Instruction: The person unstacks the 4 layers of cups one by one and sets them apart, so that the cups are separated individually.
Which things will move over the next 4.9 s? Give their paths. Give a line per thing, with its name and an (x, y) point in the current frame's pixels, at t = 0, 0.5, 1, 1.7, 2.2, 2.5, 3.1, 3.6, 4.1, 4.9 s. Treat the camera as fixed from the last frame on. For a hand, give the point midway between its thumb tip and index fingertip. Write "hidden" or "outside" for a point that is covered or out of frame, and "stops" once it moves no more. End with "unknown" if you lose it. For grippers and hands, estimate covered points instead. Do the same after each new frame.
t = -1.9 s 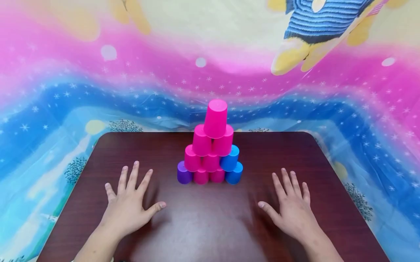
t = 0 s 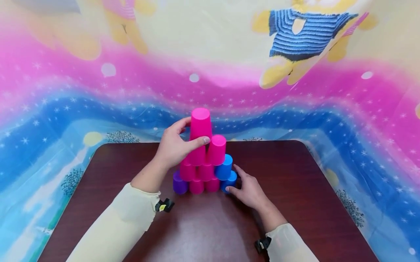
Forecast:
pink plastic cup: (201, 126) (155, 128) (131, 150) (109, 163) (105, 169) stops
left hand: (204, 128) (159, 131) (133, 151) (112, 165) (106, 171) (105, 173) (103, 162) (132, 144) (164, 143) (195, 147)

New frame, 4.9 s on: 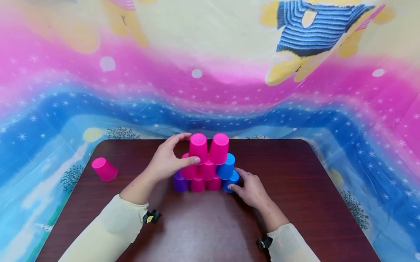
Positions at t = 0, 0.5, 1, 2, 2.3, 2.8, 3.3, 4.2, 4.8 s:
pink plastic cup: (198, 148) (198, 148) (194, 147) (173, 145) (165, 146) (150, 151) (136, 158) (124, 166) (121, 168)
left hand: (197, 146) (199, 148) (195, 146) (173, 144) (165, 145) (150, 151) (136, 157) (123, 166) (122, 168)

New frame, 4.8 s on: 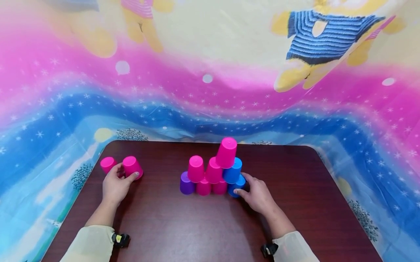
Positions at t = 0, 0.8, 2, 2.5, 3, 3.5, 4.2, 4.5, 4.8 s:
pink plastic cup: (133, 168) (134, 169) (145, 177) stops
left hand: (131, 168) (132, 170) (139, 152) (152, 145) (170, 142) (189, 143) (215, 148) (222, 149) (226, 149)

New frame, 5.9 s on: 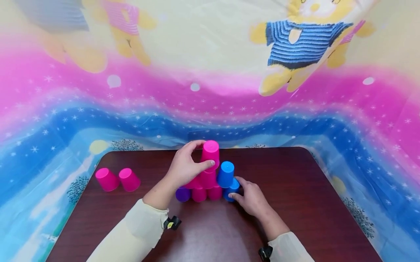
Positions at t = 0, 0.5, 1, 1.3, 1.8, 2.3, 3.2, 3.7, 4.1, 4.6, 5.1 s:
pink plastic cup: (211, 156) (199, 153) (183, 151) (174, 153) (165, 159) (158, 166) (153, 173) stops
left hand: (212, 152) (200, 150) (184, 149) (175, 150) (165, 156) (157, 163) (153, 172) (151, 174) (151, 174) (151, 174) (151, 166)

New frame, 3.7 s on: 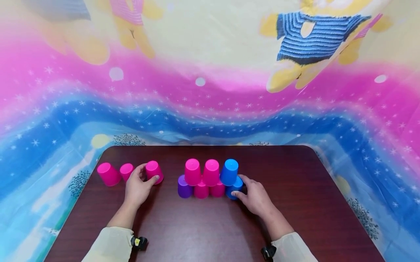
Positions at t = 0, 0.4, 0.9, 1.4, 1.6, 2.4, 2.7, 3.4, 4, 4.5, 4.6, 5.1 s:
pink plastic cup: (193, 172) (193, 172) (193, 172) (193, 172) (193, 172) (193, 172) (193, 172) (195, 172) (192, 172) (183, 173) (180, 174) (170, 175)
left hand: (153, 170) (153, 171) (153, 171) (153, 163) (155, 159) (175, 161) (184, 166) (195, 170) (193, 170) (183, 171) (180, 171) (169, 173)

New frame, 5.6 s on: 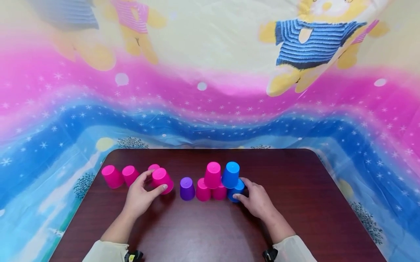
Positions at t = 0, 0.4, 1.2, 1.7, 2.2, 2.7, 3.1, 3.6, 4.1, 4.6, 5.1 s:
pink plastic cup: (163, 181) (158, 187) (157, 191) (158, 192) (158, 192) (163, 192) stops
left hand: (162, 178) (158, 184) (157, 189) (157, 189) (157, 190) (157, 187) (161, 178) (175, 173) (194, 168) (213, 167) (219, 169)

